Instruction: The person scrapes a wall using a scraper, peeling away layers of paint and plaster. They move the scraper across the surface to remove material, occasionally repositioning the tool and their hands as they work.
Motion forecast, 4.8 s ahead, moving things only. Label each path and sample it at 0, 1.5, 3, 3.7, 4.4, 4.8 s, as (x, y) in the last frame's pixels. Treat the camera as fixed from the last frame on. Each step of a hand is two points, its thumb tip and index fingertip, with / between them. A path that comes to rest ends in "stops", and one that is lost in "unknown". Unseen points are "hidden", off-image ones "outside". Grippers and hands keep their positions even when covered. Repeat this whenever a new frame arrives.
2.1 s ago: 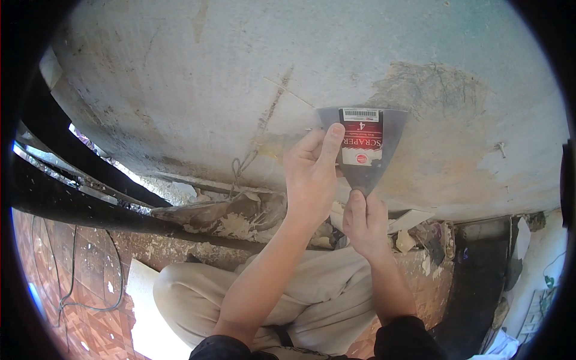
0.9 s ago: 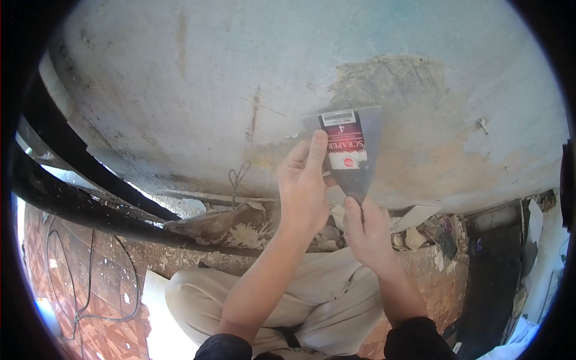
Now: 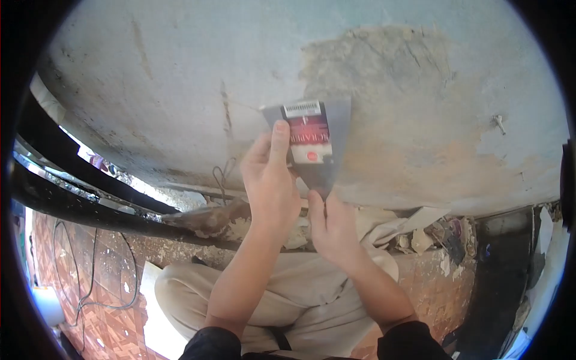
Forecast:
metal scraper with red label and yellow handle: (314, 162) (303, 165) (321, 157) (321, 160) (308, 170) (309, 177)
left hand: (275, 120)/(296, 125) (272, 122)/(291, 129) (275, 122)/(300, 126) (280, 125)/(304, 129) (282, 126)/(289, 154) (288, 145)/(310, 160)
right hand: (308, 196)/(311, 199) (294, 198)/(299, 203) (321, 192)/(327, 186) (322, 195)/(328, 189) (294, 195)/(281, 206) (295, 192)/(277, 207)

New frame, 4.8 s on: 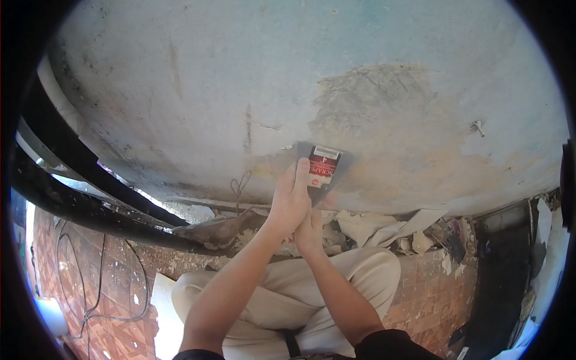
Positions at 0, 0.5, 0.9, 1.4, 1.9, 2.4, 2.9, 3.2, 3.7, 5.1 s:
metal scraper with red label and yellow handle: (318, 186) (319, 184) (312, 187) (315, 183) (301, 172) (304, 187) (303, 188) (311, 183) (292, 186) (319, 193)
left hand: (300, 159)/(318, 171) (303, 156)/(322, 169) (301, 157)/(317, 169) (297, 156)/(316, 169) (283, 150)/(308, 167) (287, 160)/(307, 174) (291, 160)/(312, 180) (287, 154)/(316, 169) (285, 156)/(299, 175) (316, 163)/(316, 182)
right hand: (305, 200)/(289, 215) (309, 201)/(307, 190) (302, 203)/(302, 193) (310, 208)/(293, 226) (301, 204)/(287, 214) (296, 213)/(283, 221) (299, 214)/(282, 224) (315, 209)/(309, 217) (284, 220)/(267, 217) (296, 225)/(290, 213)

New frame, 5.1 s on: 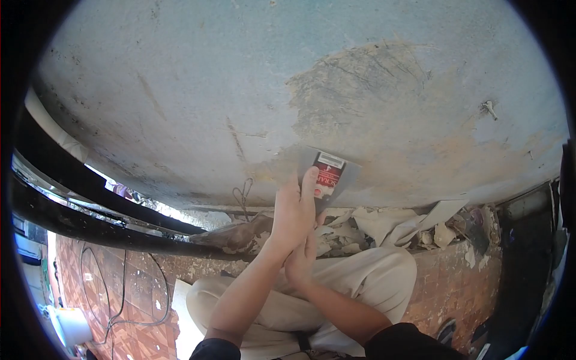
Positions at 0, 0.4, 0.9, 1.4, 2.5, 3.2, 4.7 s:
metal scraper with red label and yellow handle: (321, 195) (320, 193) (318, 194) (278, 162) (356, 179) (347, 175) (351, 170)
left hand: (311, 166)/(316, 184) (310, 163)/(322, 183) (304, 162)/(318, 180) (249, 145)/(289, 153) (330, 169)/(352, 174) (324, 166)/(349, 167) (299, 187)/(297, 167)
right hand: (301, 230)/(295, 217) (300, 228)/(298, 213) (307, 226)/(288, 225) (302, 205)/(308, 188) (359, 212)/(361, 211) (371, 218)/(368, 197) (375, 216)/(381, 196)

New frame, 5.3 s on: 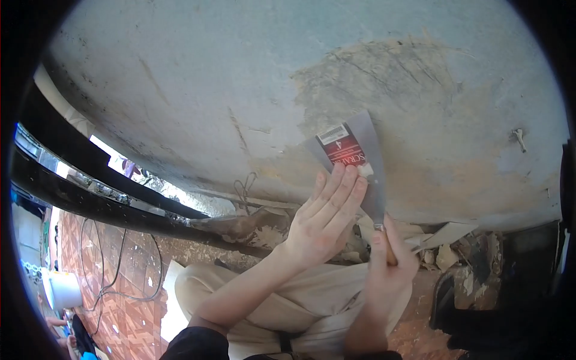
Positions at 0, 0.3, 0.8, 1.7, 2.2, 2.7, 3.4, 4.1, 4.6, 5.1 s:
metal scraper with red label and yellow handle: (358, 176) (358, 179) (377, 183) (355, 180) (364, 179) (363, 180) (354, 177) (354, 172) (358, 168) (356, 177)
left hand: (344, 208)/(359, 179) (345, 211)/(359, 180) (347, 210)/(355, 172) (353, 216)/(363, 174) (352, 218)/(370, 174) (344, 210)/(362, 164) (346, 210)/(354, 158) (350, 202)/(348, 141) (351, 213)/(354, 155) (348, 213)/(356, 159)
right hand: (372, 237)/(383, 217) (372, 244)/(382, 224) (379, 241)/(389, 221) (369, 237)/(379, 220) (370, 234)/(378, 218) (373, 234)/(381, 217) (373, 229)/(379, 219) (372, 229)/(382, 215) (404, 232)/(397, 225) (404, 237)/(395, 229)

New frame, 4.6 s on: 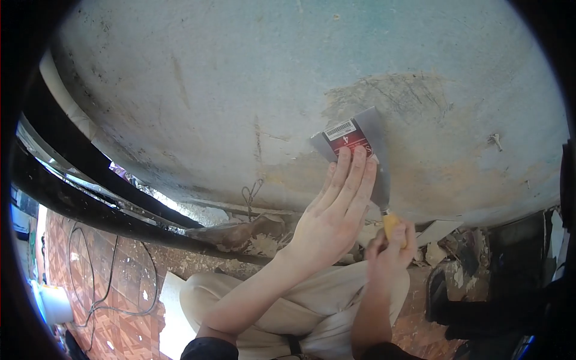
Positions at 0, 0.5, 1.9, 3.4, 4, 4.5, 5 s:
metal scraper with red label and yellow handle: (364, 172) (362, 180) (379, 173) (365, 178) (359, 178) (358, 176) (356, 170)
left hand: (360, 211)/(366, 160) (357, 211)/(367, 164) (350, 211)/(370, 172) (352, 212)/(361, 167) (348, 209)/(363, 166) (345, 207)/(358, 161) (347, 208)/(363, 164)
right hand: (405, 225)/(397, 220) (404, 230)/(395, 224) (391, 234)/(389, 218) (389, 233)/(383, 230) (398, 236)/(388, 224) (400, 234)/(392, 222) (389, 227)/(374, 222)

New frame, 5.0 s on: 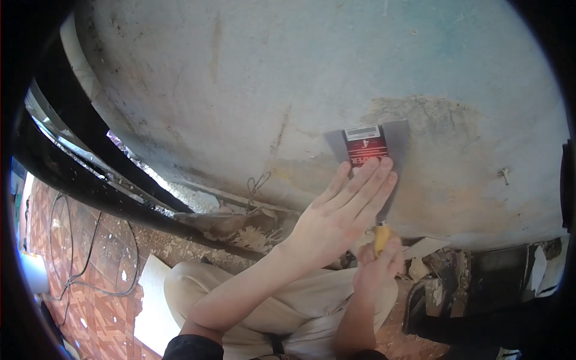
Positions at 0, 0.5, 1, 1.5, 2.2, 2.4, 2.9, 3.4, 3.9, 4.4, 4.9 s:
metal scraper with red label and yellow handle: (373, 179) (389, 189) (379, 192) (363, 195) (371, 189) (373, 188) (364, 195) (369, 197) (375, 200) (359, 192) (357, 192)
left hand: (361, 216)/(386, 175) (366, 225)/(392, 187) (364, 226)/(385, 189) (350, 220)/(374, 191) (356, 214)/(381, 182) (355, 214)/(380, 181) (359, 217)/(380, 186) (359, 216)/(381, 186) (355, 219)/(381, 186) (353, 212)/(371, 174) (360, 218)/(373, 181)
right hand: (394, 239)/(379, 232) (416, 251)/(408, 237) (383, 241)/(392, 222) (364, 236)/(366, 218) (371, 235)/(377, 214) (378, 244)/(380, 218) (373, 236)/(370, 219) (376, 240)/(372, 220) (384, 237)/(378, 219) (374, 236)/(369, 219) (368, 231)/(363, 217)

